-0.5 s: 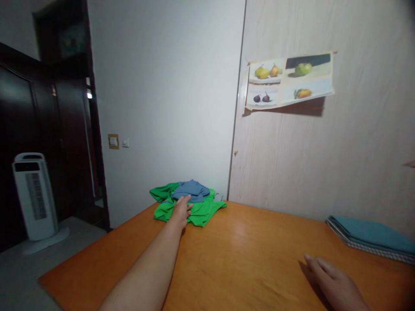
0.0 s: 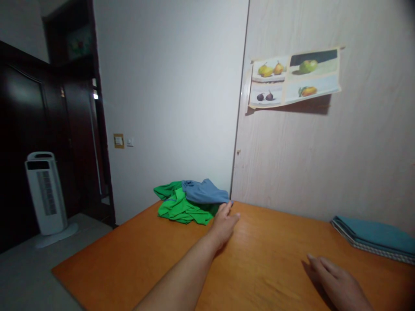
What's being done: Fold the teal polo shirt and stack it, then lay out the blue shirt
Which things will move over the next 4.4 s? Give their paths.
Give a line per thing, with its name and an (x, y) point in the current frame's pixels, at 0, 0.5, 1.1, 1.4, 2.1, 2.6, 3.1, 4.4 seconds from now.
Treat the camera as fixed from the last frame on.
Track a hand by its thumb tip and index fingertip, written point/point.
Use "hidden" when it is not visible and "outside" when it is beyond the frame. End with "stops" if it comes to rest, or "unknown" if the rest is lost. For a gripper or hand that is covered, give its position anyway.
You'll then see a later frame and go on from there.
blue polo shirt: (205, 193) (243, 226) (277, 265) (268, 261) (300, 280) (294, 294) (295, 294) (289, 289)
left hand: (239, 215)/(234, 203) (308, 296)/(303, 289) (267, 256)/(264, 265) (236, 238)/(237, 231) (257, 251)/(261, 238) (255, 264)/(273, 256) (265, 277)/(278, 284) (260, 237)/(262, 234)
right hand: (309, 260)/(315, 272) (307, 262)/(314, 276) (311, 258)/(312, 271) (307, 264)/(306, 271) (343, 262)/(342, 272) (315, 267)/(306, 275) (321, 271)/(328, 280) (311, 266)/(305, 275)

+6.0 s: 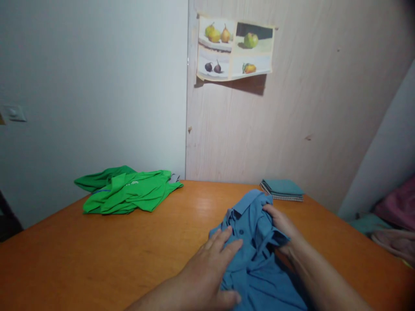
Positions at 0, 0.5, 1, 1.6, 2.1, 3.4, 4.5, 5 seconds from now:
blue polo shirt: (257, 257) (243, 254) (239, 260) (231, 268) (231, 269) (227, 276) (227, 278) (228, 280)
left hand: (236, 300)/(243, 245) (192, 210)/(187, 209) (191, 208)/(192, 205) (220, 240)/(217, 235) (221, 244)/(217, 242) (215, 243)/(216, 244) (215, 247)/(216, 251) (218, 246)/(222, 253)
right hand: (258, 207)/(252, 209) (271, 209)/(257, 206) (264, 209)/(267, 219) (229, 232)/(229, 236) (223, 242)/(225, 244) (221, 260)/(225, 266) (223, 245)/(225, 247) (222, 239)/(224, 247)

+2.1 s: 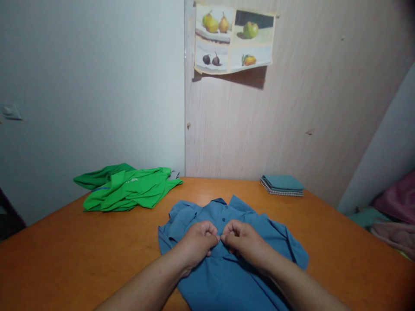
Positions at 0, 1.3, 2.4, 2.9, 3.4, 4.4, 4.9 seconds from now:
blue polo shirt: (230, 263) (227, 269) (227, 272) (227, 274) (225, 274) (226, 266) (226, 265)
left hand: (221, 239)/(217, 237) (214, 238)/(215, 239) (215, 242)/(216, 246) (217, 241)/(222, 248) (222, 229)/(218, 224) (220, 226)/(218, 228) (226, 235)/(219, 234)
right hand: (223, 237)/(225, 239) (221, 255)/(224, 260) (222, 240)/(224, 242) (222, 234)/(224, 242) (222, 260)/(223, 267) (224, 224)/(227, 231) (224, 232)/(226, 235)

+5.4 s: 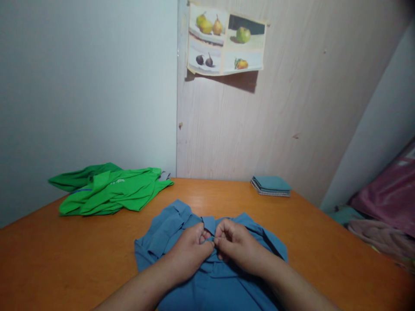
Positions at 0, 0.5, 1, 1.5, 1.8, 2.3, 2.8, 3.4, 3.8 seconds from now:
left hand: (217, 244)/(213, 243) (213, 249)/(214, 244) (214, 245)/(213, 245) (215, 246)/(215, 246) (213, 246)/(213, 245) (213, 240)/(213, 239) (216, 250)/(223, 256) (213, 240)/(217, 251) (207, 234)/(206, 231)
right hand: (216, 241)/(217, 242) (215, 239)/(218, 242) (214, 241)/(218, 242) (214, 243)/(218, 243) (215, 241)/(218, 245) (217, 235)/(218, 240) (218, 229)/(221, 235) (216, 231)/(221, 237) (217, 234)/(220, 234)

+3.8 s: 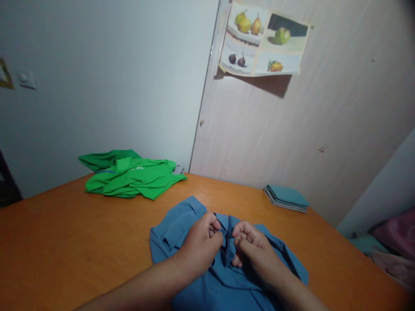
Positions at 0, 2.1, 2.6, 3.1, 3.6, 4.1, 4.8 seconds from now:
blue polo shirt: (228, 270) (229, 261) (229, 259) (227, 255) (229, 255) (228, 253) (224, 254)
left hand: (221, 235)/(221, 232) (170, 187)/(168, 185) (193, 209)/(193, 195) (187, 209)/(187, 204) (185, 207)/(184, 191) (185, 215)/(187, 210) (193, 216)/(195, 198)
right hand: (233, 237)/(234, 237) (295, 213)/(293, 214) (255, 220)/(255, 214) unknown

